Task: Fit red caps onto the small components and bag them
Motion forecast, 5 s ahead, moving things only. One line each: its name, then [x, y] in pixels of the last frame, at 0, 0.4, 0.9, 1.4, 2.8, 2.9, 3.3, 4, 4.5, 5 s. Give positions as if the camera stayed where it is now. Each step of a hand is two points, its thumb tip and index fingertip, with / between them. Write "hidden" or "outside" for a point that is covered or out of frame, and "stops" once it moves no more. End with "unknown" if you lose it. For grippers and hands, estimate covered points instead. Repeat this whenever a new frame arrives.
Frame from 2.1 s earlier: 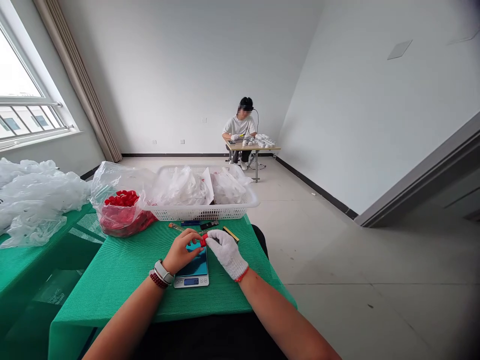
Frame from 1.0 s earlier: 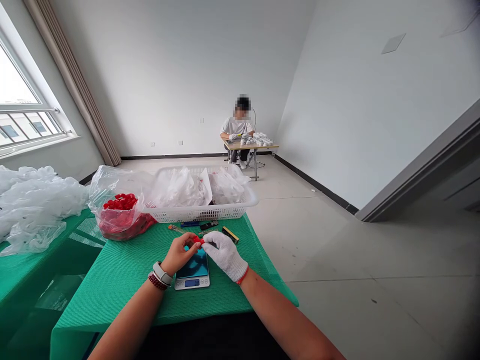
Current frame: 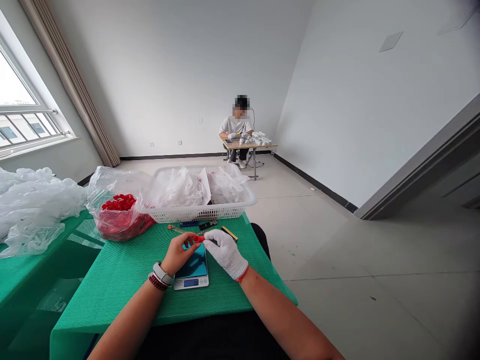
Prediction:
left hand: [200, 243]/[199, 239] [198, 240]/[198, 244] [200, 245]/[198, 241] [200, 244]/[196, 245] [198, 243]/[195, 250] [198, 242]/[196, 248] [198, 240]/[199, 236] [199, 243]/[197, 241] [199, 244]/[199, 239] [198, 241]/[195, 240]

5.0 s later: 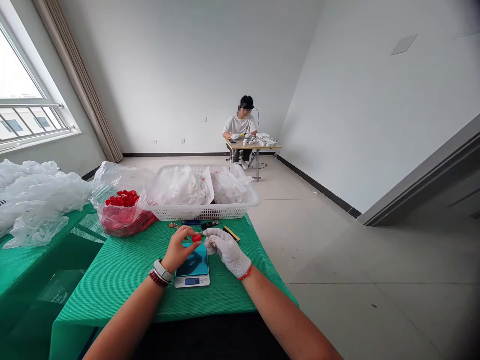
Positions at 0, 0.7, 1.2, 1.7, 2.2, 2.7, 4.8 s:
red plastic cap: [197, 238] [193, 236] [194, 238] [190, 234] [194, 236] [194, 239] [184, 229]
left hand: [201, 240]/[197, 238] [198, 238]/[196, 235] [199, 240]/[197, 236] [195, 235]/[192, 233] [199, 238]/[198, 235] [200, 240]/[201, 241] [185, 228]/[188, 232]
right hand: [210, 239]/[205, 235] [203, 245]/[196, 242] [203, 246]/[195, 241] [204, 245]/[195, 236] [206, 243]/[198, 234] [202, 247]/[193, 240] [189, 180]/[187, 173]

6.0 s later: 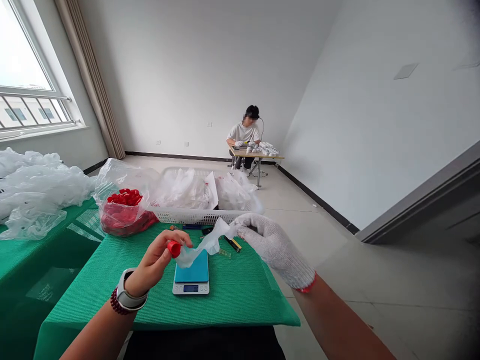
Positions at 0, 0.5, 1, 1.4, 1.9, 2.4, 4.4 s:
red plastic cap: [174, 248] [172, 254] [201, 266] [206, 267] [206, 272] hidden hidden
small translucent plastic bag: [204, 243] [196, 268] [208, 286] [199, 301] [213, 280] [206, 256] hidden
left hand: [171, 246]/[182, 246] [165, 254]/[182, 250] [204, 271]/[208, 265] [210, 272]/[214, 268] [208, 274]/[216, 268] [182, 267]/[206, 229] [187, 233]/[187, 233]
right hand: [237, 227]/[236, 235] [243, 278]/[242, 283] [252, 293]/[250, 299] [244, 292]/[243, 300] [246, 283]/[245, 290] [231, 256]/[224, 255] unknown

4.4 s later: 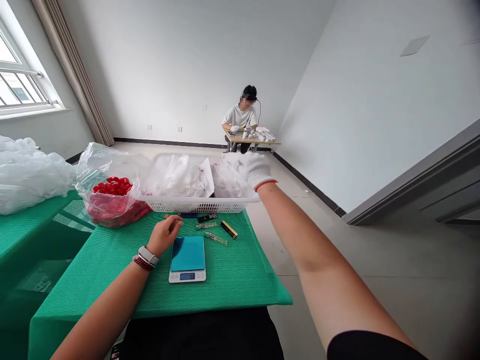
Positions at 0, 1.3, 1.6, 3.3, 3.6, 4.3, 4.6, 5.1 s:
left hand: [181, 222]/[182, 222] [184, 224]/[184, 230] [184, 222]/[184, 229] [164, 214]/[167, 221] [160, 211]/[164, 220] [170, 215]/[172, 224] [171, 215]/[173, 224] [186, 230]/[186, 234]

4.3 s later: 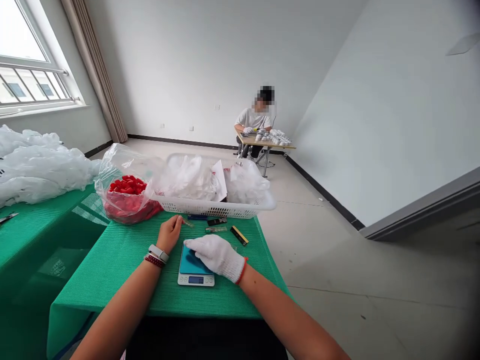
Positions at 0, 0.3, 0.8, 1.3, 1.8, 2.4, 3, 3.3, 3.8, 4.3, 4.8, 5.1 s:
red plastic cap: hidden [200, 252] [199, 248] [200, 247] [201, 246] [202, 245] [203, 246] [201, 245] [196, 231] [194, 228] [198, 233] [199, 234]
black and gold lighter: [239, 235] [239, 235] [239, 235] [239, 235] [239, 235] [232, 232] [232, 231] [231, 229] [231, 222] [227, 229] stops
left hand: [182, 216]/[183, 225] [183, 217]/[184, 225] [197, 233]/[197, 236] [201, 241]/[198, 240] [203, 247]/[199, 244] [204, 248]/[202, 245] [202, 247]/[205, 244] [203, 248]/[202, 245] [198, 234]/[200, 231] [196, 231]/[197, 225] [200, 237]/[201, 232] [201, 237]/[202, 232]

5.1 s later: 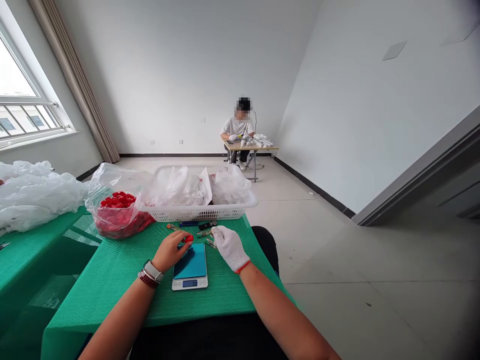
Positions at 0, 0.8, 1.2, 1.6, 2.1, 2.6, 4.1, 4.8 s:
black and gold lighter: [212, 233] [209, 235] [204, 239] stops
right hand: [215, 227]/[214, 238] [213, 229]/[210, 237] [205, 237]/[205, 244] stops

